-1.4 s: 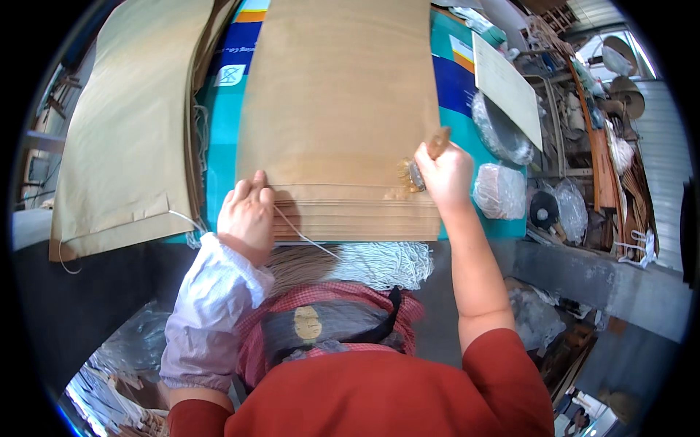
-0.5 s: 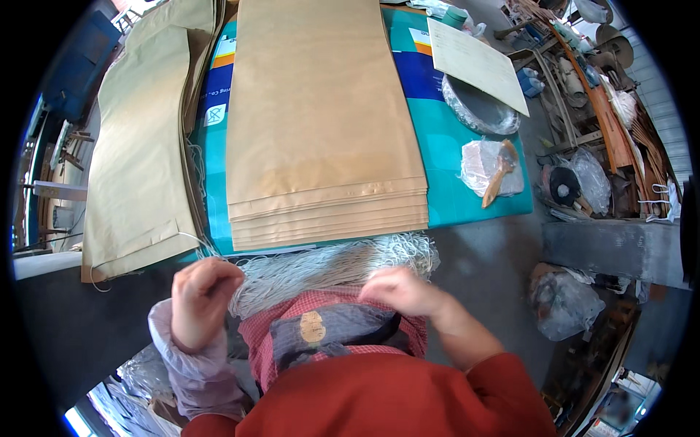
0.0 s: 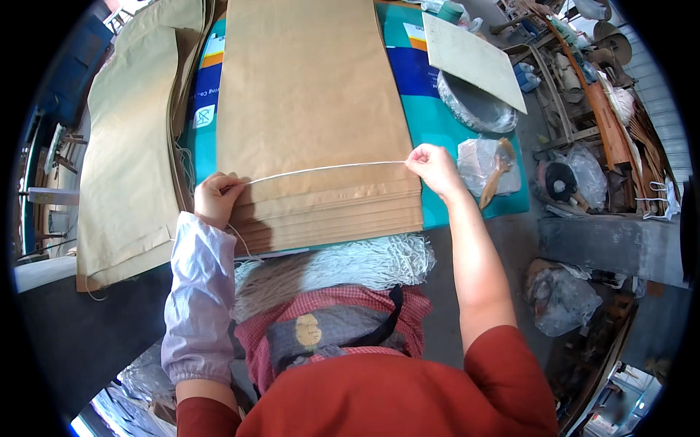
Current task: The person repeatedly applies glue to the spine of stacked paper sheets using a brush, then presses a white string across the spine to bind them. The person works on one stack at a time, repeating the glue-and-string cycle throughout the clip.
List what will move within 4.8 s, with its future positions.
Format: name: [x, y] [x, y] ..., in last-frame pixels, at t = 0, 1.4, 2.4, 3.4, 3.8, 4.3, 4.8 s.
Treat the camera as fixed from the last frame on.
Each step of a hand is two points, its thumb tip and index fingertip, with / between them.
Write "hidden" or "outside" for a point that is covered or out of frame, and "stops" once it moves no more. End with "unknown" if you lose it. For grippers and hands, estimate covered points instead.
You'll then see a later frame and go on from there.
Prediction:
brown paper bag: [311, 85] [302, 83] [305, 68] [306, 70] [294, 75] [159, 127] [125, 155]
white string: [323, 168] [312, 171] [451, 174] [451, 174] [392, 183] [281, 207] [192, 259]
left hand: [239, 186]/[238, 181] [246, 199]/[247, 181] [246, 188]/[227, 166] [250, 188]/[229, 165] [248, 188]/[221, 168] [129, 257]/[134, 259] [87, 263]/[76, 254]
right hand: [407, 162]/[410, 163] [384, 165]/[384, 161] [398, 157]/[413, 141] [401, 160]/[414, 152] [419, 153]/[422, 143] [296, 181]/[296, 159] [219, 280]/[218, 247]

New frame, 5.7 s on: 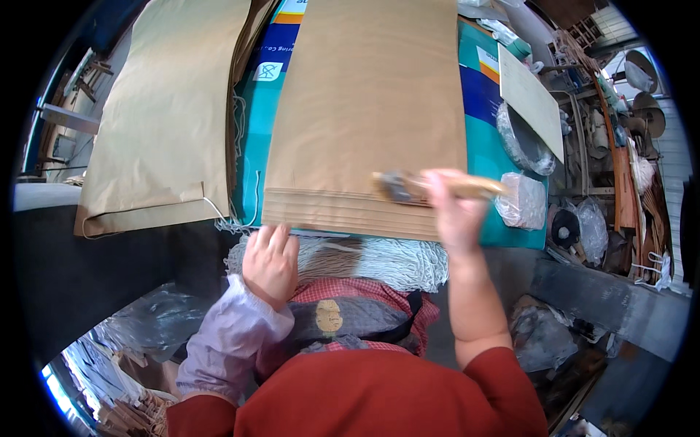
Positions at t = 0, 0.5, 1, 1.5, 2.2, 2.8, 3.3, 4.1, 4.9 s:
wooden-handled glue brush: [435, 188] [434, 172] [545, 192] [534, 213] stops
brown paper bag: [372, 90] [372, 90] [372, 90] [372, 90] [372, 90] [377, 82] [378, 75] [384, 72] [163, 93]
white string: hidden [324, 223] [325, 224] [355, 284] [377, 176] [375, 177] [464, 189] hidden [218, 213]
left hand: [291, 255]/[292, 247] [294, 220]/[298, 201] [287, 213]/[289, 203] [299, 263]/[299, 263] [282, 168]/[279, 162] [302, 191]/[311, 171] [330, 182]/[331, 152] [290, 165]/[283, 166] [89, 197]/[82, 192]
right hand: [436, 177]/[432, 177] [428, 160]/[433, 172] [545, 185]/[542, 180] [388, 294]/[379, 289] [449, 191]/[454, 188] [438, 192]/[440, 185] [413, 176]/[417, 149] [481, 201]/[475, 175] [231, 240]/[237, 192]

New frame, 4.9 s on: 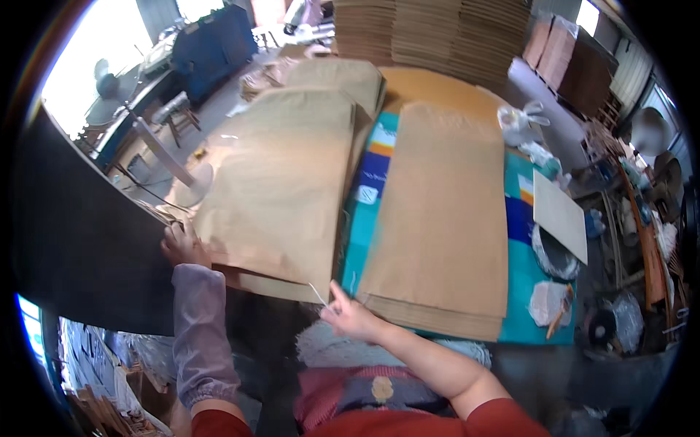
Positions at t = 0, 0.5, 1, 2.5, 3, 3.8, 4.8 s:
wooden-handled glue brush: [560, 310] [561, 308] [570, 259] [422, 285] [495, 291] [559, 315] [559, 315]
white string: hidden hidden hidden [397, 320] [395, 318] [417, 360] [442, 294]
left hand: [196, 235]/[190, 227] [370, 279]/[357, 249] [369, 348]/[371, 337] [373, 319]/[376, 307] [367, 315]/[371, 306] [375, 338]/[376, 337] [368, 276]/[367, 268]
right hand: [323, 317]/[332, 283] [554, 326]/[554, 310] [567, 252]/[568, 259] [418, 285]/[420, 285] [493, 288]/[497, 292] [444, 379]/[439, 377] [495, 304]/[500, 303]

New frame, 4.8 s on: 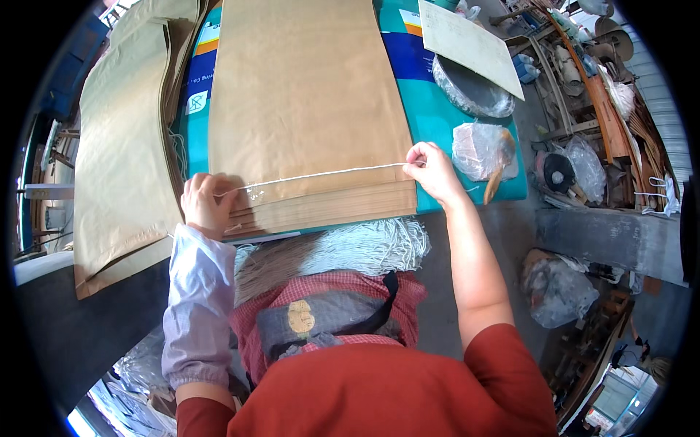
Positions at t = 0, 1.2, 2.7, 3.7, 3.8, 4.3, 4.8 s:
wooden-handled glue brush: [499, 166] [499, 166] [499, 166] [282, 166] [259, 171] [370, 143] [500, 162]
brown paper bag: [304, 83] [301, 80] [118, 155] [117, 145] stops
white string: [319, 174] [417, 181] [186, 247] [176, 239] stops
left hand: [227, 190]/[221, 181] [306, 212]/[278, 167] [73, 259]/[65, 256] [242, 233]/[240, 221] [248, 233]/[246, 213] [242, 233]/[242, 216] [249, 263]/[247, 269]
right hand: [404, 164]/[410, 162] [308, 201]/[322, 155] [214, 277]/[197, 231] [262, 162]/[269, 171] [242, 164]/[255, 172] [362, 140]/[370, 145] [492, 182]/[490, 166]

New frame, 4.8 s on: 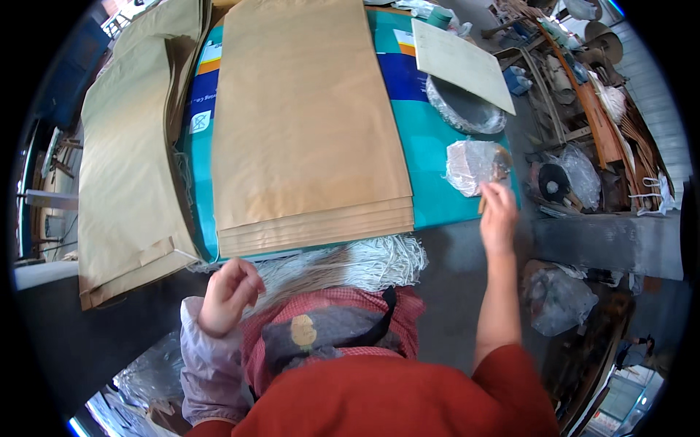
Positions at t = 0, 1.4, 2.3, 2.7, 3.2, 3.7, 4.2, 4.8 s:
brown paper bag: [304, 105] [299, 98] [301, 95] [300, 97] [301, 90] [302, 91] [299, 94] [148, 149]
white string: hidden [315, 191] [391, 180] [391, 180] [391, 180] [391, 180] [396, 208] [251, 221]
left hand: [255, 278]/[253, 284] [246, 222]/[256, 201] [267, 218]/[224, 189] [251, 212]/[226, 186] unknown
right hand: [486, 197]/[483, 182] [385, 190]/[381, 180] [372, 186]/[407, 156] [400, 178]/[411, 159] [399, 178]/[406, 167] [398, 176]/[405, 165] [406, 172]/[407, 162] [258, 198]/[254, 172]

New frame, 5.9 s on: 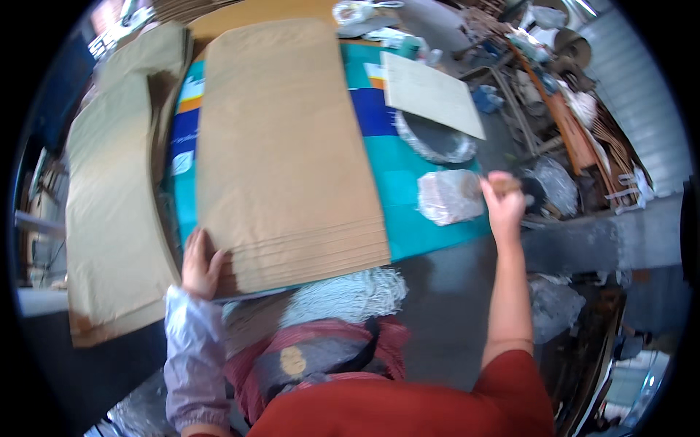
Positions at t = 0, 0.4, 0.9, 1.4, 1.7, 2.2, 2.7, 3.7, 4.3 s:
wooden-handled glue brush: [499, 186] [463, 138] [480, 130] [254, 224] [242, 226] [362, 198] [461, 206] stops
white string: [186, 293] [172, 302] [172, 302] [172, 302] [172, 302] [172, 302] [172, 302] hidden hidden
white string: hidden hidden hidden [273, 278] [269, 275] [268, 276] [252, 289] [300, 216] [290, 219]
left hand: [217, 254]/[201, 231] [262, 334]/[256, 328] [258, 331]/[256, 330] [230, 280]/[229, 264] [231, 274]/[230, 263] [227, 274]/[227, 265] [231, 297]/[230, 303] [218, 232]/[216, 222] [229, 245]/[230, 229]
right hand: [484, 183]/[491, 178] [459, 131]/[466, 140] [479, 120]/[485, 127] [253, 233]/[248, 223] [242, 232]/[242, 227] [361, 193]/[368, 198] [463, 216]/[459, 205] [373, 212]/[382, 205] [354, 208]/[354, 205]

